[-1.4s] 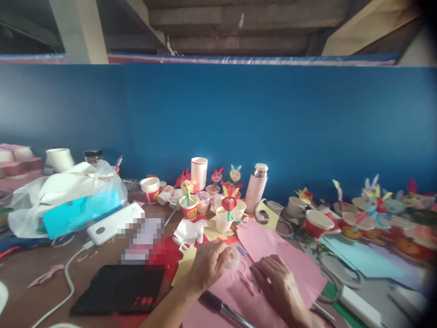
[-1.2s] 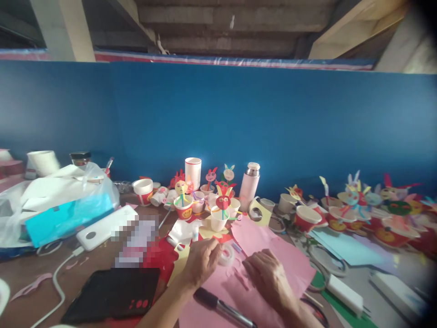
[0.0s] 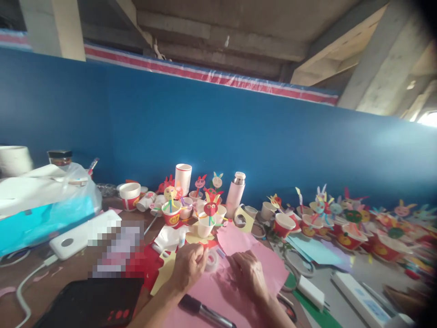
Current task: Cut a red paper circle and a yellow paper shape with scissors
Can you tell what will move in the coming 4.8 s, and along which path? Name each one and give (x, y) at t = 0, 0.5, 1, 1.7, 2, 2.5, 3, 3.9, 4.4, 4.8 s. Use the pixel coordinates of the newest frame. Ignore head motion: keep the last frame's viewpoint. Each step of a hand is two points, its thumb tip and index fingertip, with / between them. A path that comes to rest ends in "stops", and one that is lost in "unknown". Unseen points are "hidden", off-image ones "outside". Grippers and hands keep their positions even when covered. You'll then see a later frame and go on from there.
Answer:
left hand: (204, 246)/(199, 263) (202, 245)/(197, 261) (202, 244)/(194, 259) (203, 246)/(196, 259) (202, 244)/(193, 258) (198, 240)/(190, 255) (198, 239)/(188, 252) (190, 239)/(179, 253) stops
right hand: (232, 255)/(235, 270) (232, 256)/(235, 270) (231, 256)/(234, 268) (232, 255)/(234, 267) (231, 256)/(233, 268) (230, 255)/(233, 268) (227, 227)/(230, 241) (218, 228)/(220, 235) (224, 225)/(222, 227) (224, 226)/(223, 228)

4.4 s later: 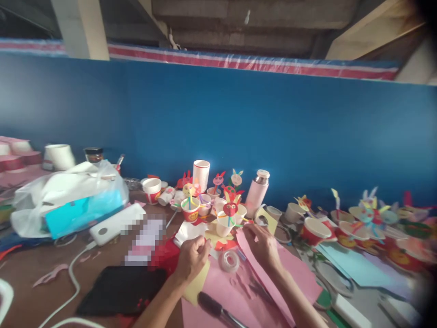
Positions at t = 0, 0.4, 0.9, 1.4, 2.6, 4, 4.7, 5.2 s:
left hand: (207, 242)/(198, 255) (207, 241)/(197, 254) (209, 241)/(198, 254) (207, 240)/(200, 254) (208, 238)/(204, 255) (208, 239)/(202, 255) (206, 238)/(201, 254) (195, 229)/(189, 246)
right hand: (246, 229)/(243, 230) (246, 229)/(244, 231) (245, 230)/(244, 234) (243, 231)/(241, 233) (234, 225)/(231, 228) (230, 220)/(227, 219) (235, 222)/(232, 215) (237, 229)/(235, 229)

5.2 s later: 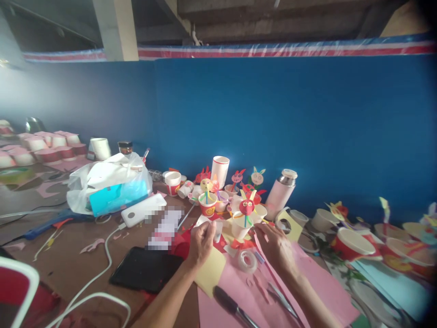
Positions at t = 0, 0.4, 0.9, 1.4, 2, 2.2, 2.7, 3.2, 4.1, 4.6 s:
white tissue: (208, 226) (208, 226) (208, 226) (208, 226) (208, 226) (204, 229) (207, 231) (206, 231) (215, 236) (203, 231)
left hand: (214, 223)/(207, 239) (184, 210)/(186, 227) (195, 212)/(196, 213) (193, 217)/(196, 214) (196, 224)/(198, 219) (193, 225)/(198, 221) (201, 225)/(204, 219) (216, 231)/(219, 225) (211, 235)/(218, 231) (193, 219)/(196, 221)
right hand: (257, 229)/(254, 229) (245, 238)/(242, 243) (242, 243)/(239, 247) (239, 243)/(232, 233) (221, 231)/(222, 219) (219, 231)/(216, 223) (232, 239)/(229, 229) stops

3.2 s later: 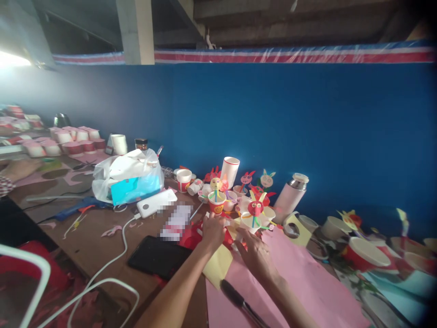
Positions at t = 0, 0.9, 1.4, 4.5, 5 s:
white tissue: (216, 226) (224, 232) (213, 226) hidden hidden
left hand: (225, 228)/(227, 222) (219, 231)/(226, 228) (203, 214)/(205, 217) (245, 240)/(246, 254) (211, 203)/(216, 210)

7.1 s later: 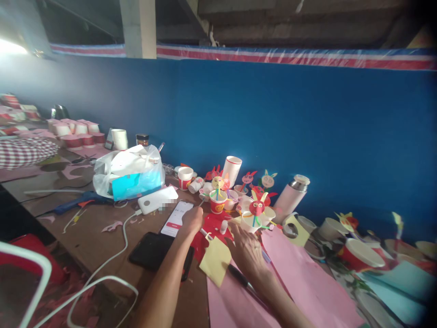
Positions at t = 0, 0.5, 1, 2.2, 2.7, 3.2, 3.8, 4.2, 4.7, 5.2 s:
white cup with red rabbit face: (251, 221) (251, 221) (251, 221) (251, 221) (251, 221) (251, 221) (256, 214) (256, 216) (257, 228) (263, 230)
white glue stick: (224, 227) (214, 240) hidden hidden (237, 259) stops
red cup with yellow animal face: (218, 200) (218, 200) (218, 200) (218, 200) (218, 200) (213, 197) (210, 196) stops
right hand: (230, 235)/(228, 224) (224, 243)/(215, 232) (219, 252)/(212, 250) (236, 271)/(221, 256) (219, 206)/(216, 201) (217, 199)/(217, 194) (216, 200)/(217, 195) (226, 200)/(225, 195) (266, 222)/(265, 219) (274, 230)/(278, 224)

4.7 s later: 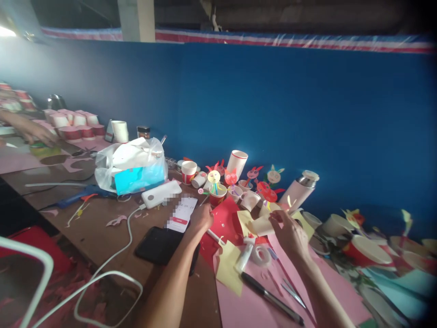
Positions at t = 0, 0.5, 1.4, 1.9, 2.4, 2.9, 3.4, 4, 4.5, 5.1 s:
red paper sheet: (223, 225) (223, 225) (234, 218) (220, 196) (210, 153) (228, 142) (224, 146) (226, 151) (217, 153) (202, 147)
white cup with red rabbit face: (265, 224) (271, 226) (276, 222) (273, 222) (253, 212) (234, 206) (263, 210) (232, 210) (234, 208) (241, 205)
left hand: (211, 213)/(212, 214) (212, 213)/(212, 214) (219, 203)/(221, 203) (193, 182)/(194, 182) (176, 175)/(171, 176) (180, 178)/(180, 179) (180, 180)/(179, 183) (182, 181)/(182, 182) (178, 181)/(177, 184) (171, 180)/(166, 184)
right hand: (273, 218)/(272, 215) (281, 226)/(285, 221) (280, 232)/(288, 222) (281, 232)/(288, 222) (260, 220)/(260, 214) (234, 219)/(228, 214) (273, 217)/(271, 212) (228, 217)/(228, 212) (229, 210)/(229, 204) (229, 208)/(228, 197)

